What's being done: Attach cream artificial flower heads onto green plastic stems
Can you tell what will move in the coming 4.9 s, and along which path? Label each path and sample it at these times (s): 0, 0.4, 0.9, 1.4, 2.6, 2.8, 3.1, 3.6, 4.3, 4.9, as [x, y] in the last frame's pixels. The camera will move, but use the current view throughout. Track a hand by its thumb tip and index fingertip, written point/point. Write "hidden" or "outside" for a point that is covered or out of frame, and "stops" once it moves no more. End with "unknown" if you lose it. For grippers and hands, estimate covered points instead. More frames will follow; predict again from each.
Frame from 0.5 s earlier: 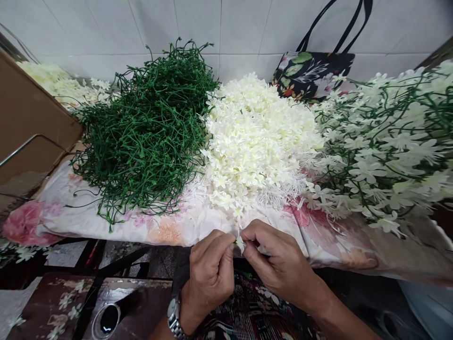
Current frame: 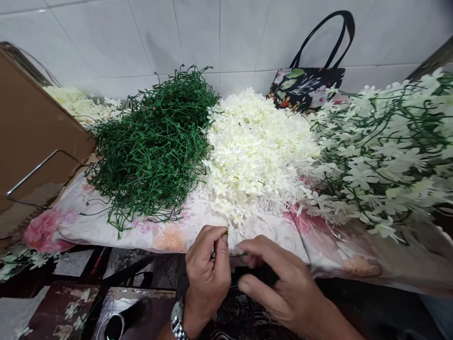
green plastic stem: [213, 255] [215, 244] [218, 232] hidden [220, 249] [218, 249] [217, 244] [219, 247] [203, 238] [200, 236]
cream flower head: [234, 257] [228, 264] [205, 239] [233, 227] [210, 252] [209, 254] [209, 248] [211, 252] [195, 242] [192, 240]
cream flower head: hidden hidden hidden hidden [247, 249] [243, 248] [238, 244] [244, 244] [226, 245] [220, 240]
left hand: [221, 239]/[230, 236] [240, 263]/[243, 264] [222, 233]/[222, 238] [226, 224]/[233, 228] [240, 247]/[244, 252] [236, 247]/[239, 255] [229, 244]/[229, 254] [234, 245]/[233, 257] [218, 235]/[214, 248] [216, 231]/[213, 243]
right hand: [248, 264]/[244, 255] [252, 268]/[240, 270] [267, 215]/[268, 228] [273, 220]/[271, 230] [251, 243]/[253, 253] [249, 243]/[249, 252] [245, 244]/[244, 250] [241, 244]/[246, 256] [248, 232]/[241, 232] [290, 218]/[283, 220]

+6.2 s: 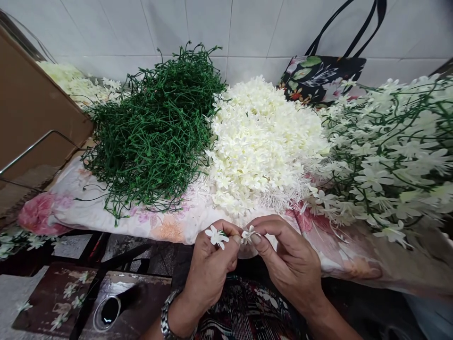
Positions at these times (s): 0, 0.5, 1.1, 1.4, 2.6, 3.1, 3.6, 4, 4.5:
green plastic stem: [222, 233] [221, 232] [226, 233] [232, 235] [231, 244] [239, 265] [229, 251] [228, 254] [226, 249]
cream flower head: [216, 237] [214, 235] [219, 235] [224, 237] [223, 251] [235, 278] [224, 261] [223, 265] [221, 259]
cream flower head: [248, 235] [247, 241] [253, 240] [258, 240] [254, 250] [252, 253] [251, 250] [250, 251] [248, 249]
thin white plastic stamen: [256, 233] [264, 237] [273, 240] [267, 238] [262, 250] [262, 253] [264, 252] [262, 252] [259, 251]
left hand: [244, 232]/[239, 246] [242, 230]/[234, 243] [249, 231]/[241, 244] [254, 233]/[246, 247] [255, 247]/[250, 247] [247, 256]/[260, 245] [249, 247]/[254, 258] [247, 251]/[253, 257] [244, 247]/[247, 255]
right hand: [256, 234]/[252, 239] [262, 237]/[261, 241] [273, 239]/[272, 241] [268, 240]/[265, 242] [260, 248]/[258, 254] [261, 252]/[256, 256] [263, 252]/[256, 256] [259, 251]/[256, 257] [258, 253]/[254, 253]

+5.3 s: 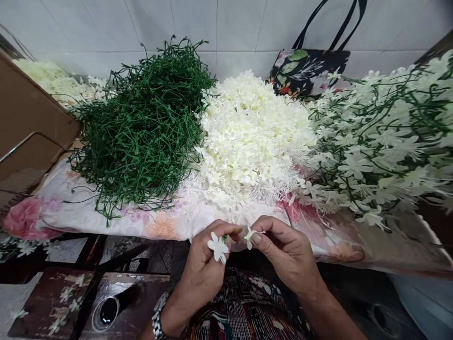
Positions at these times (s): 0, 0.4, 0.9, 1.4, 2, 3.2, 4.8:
green plastic stem: [226, 238] [230, 238] [236, 247] [234, 244] [229, 241] [228, 243] [225, 240]
cream flower head: [218, 247] [218, 245] [217, 257] [220, 251] [220, 245] [211, 253] [205, 244]
cream flower head: [249, 237] [252, 241] [243, 243] [237, 240] [232, 236] [238, 235] hidden
left hand: [232, 236]/[247, 234] [233, 237]/[241, 237] [236, 246]/[242, 257] [231, 242]/[237, 255] [229, 242]/[233, 250] [227, 243]/[231, 249] [224, 241]/[225, 244]
right hand: [250, 233]/[251, 241] [254, 237]/[255, 245] [254, 246]/[251, 255] [245, 240]/[243, 250] [241, 239]/[237, 245] [252, 229]/[243, 227] unknown

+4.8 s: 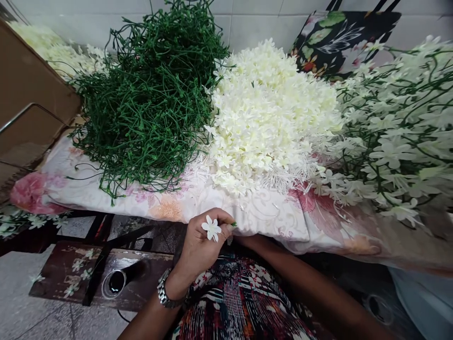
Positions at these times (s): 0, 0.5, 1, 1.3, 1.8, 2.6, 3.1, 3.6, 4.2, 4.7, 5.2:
green plastic stem: [233, 225] [233, 224] [233, 224] [234, 226] [226, 222] [230, 223] [236, 222] [244, 219] [252, 228] [228, 232] [231, 229]
cream flower head: [212, 228] [211, 227] [209, 227] [222, 229] [215, 225] [223, 230] [231, 230] [226, 226] [229, 240] [233, 228] [238, 227]
cream flower head: hidden hidden [258, 265] [262, 236] [249, 230] [250, 226] [254, 221] [273, 227] [263, 226] [255, 226] [253, 224]
left hand: [232, 226]/[233, 229] [234, 225]/[234, 228] [237, 227]/[237, 224] [259, 231]/[251, 234] [254, 225]/[239, 232] [248, 224]/[250, 236] [252, 223]/[257, 233] [251, 219]/[253, 222] [250, 227]/[259, 240] [245, 224]/[251, 238] [242, 225]/[250, 235]

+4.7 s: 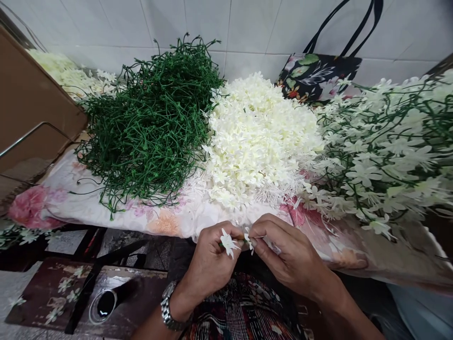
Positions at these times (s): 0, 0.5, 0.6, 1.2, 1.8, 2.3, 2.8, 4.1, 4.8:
green plastic stem: [224, 246] [226, 244] [226, 245] [227, 242] [221, 243] [225, 244] [223, 239] [234, 226] [230, 225]
cream flower head: [228, 243] [232, 242] [234, 242] [235, 239] [226, 240] [231, 243] [230, 237] [218, 225] [212, 245]
cream flower head: [248, 241] [247, 239] [246, 237] [242, 232] [245, 236] [244, 235] [242, 232] [240, 231] [241, 226]
left hand: [239, 239]/[245, 252] [237, 239]/[244, 250] [236, 238]/[244, 248] [233, 239]/[239, 245] [235, 239]/[242, 245] [233, 240]/[241, 248] [234, 235]/[238, 243] [247, 226]/[232, 230] [227, 225]/[233, 234]
right hand: [255, 237]/[254, 245] [253, 237]/[249, 243] [253, 236]/[248, 243] [250, 234]/[244, 240] [252, 234]/[250, 241] [250, 235]/[247, 241] [249, 231]/[244, 238] [248, 227]/[243, 238] [257, 230]/[252, 228]

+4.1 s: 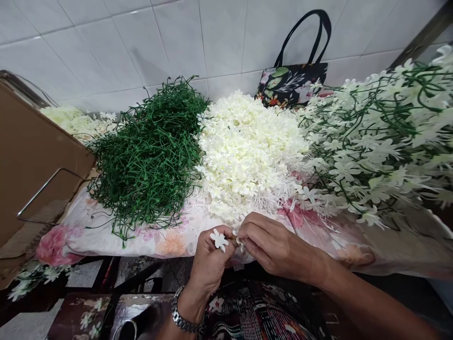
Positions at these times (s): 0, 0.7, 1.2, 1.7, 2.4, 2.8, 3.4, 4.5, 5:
green plastic stem: [233, 238] [228, 238] [240, 239] [241, 238] [242, 241] [243, 240] [241, 239] [237, 242] [223, 241]
cream flower head: [219, 240] [214, 260] [229, 260] [233, 253] [231, 250] [226, 241] [230, 243] [226, 248] [211, 244]
cream flower head: [239, 243] [237, 238] [243, 238] [243, 236] [248, 241] [248, 240] [245, 235] [240, 239] [235, 237]
left hand: [244, 237]/[233, 242] [226, 239]/[232, 247] [232, 242]/[242, 247] [236, 240]/[246, 247] [245, 241]/[247, 255] [248, 241]/[244, 251] [243, 242]/[237, 254] [242, 237]/[239, 255] [237, 239]/[236, 242]
right hand: [244, 238]/[243, 248] [252, 240]/[246, 239] [252, 236]/[248, 243] [251, 236]/[249, 243] [257, 239]/[252, 246] [256, 240]/[251, 247] [253, 237]/[247, 246] [249, 238]/[243, 246] [258, 236]/[252, 237]

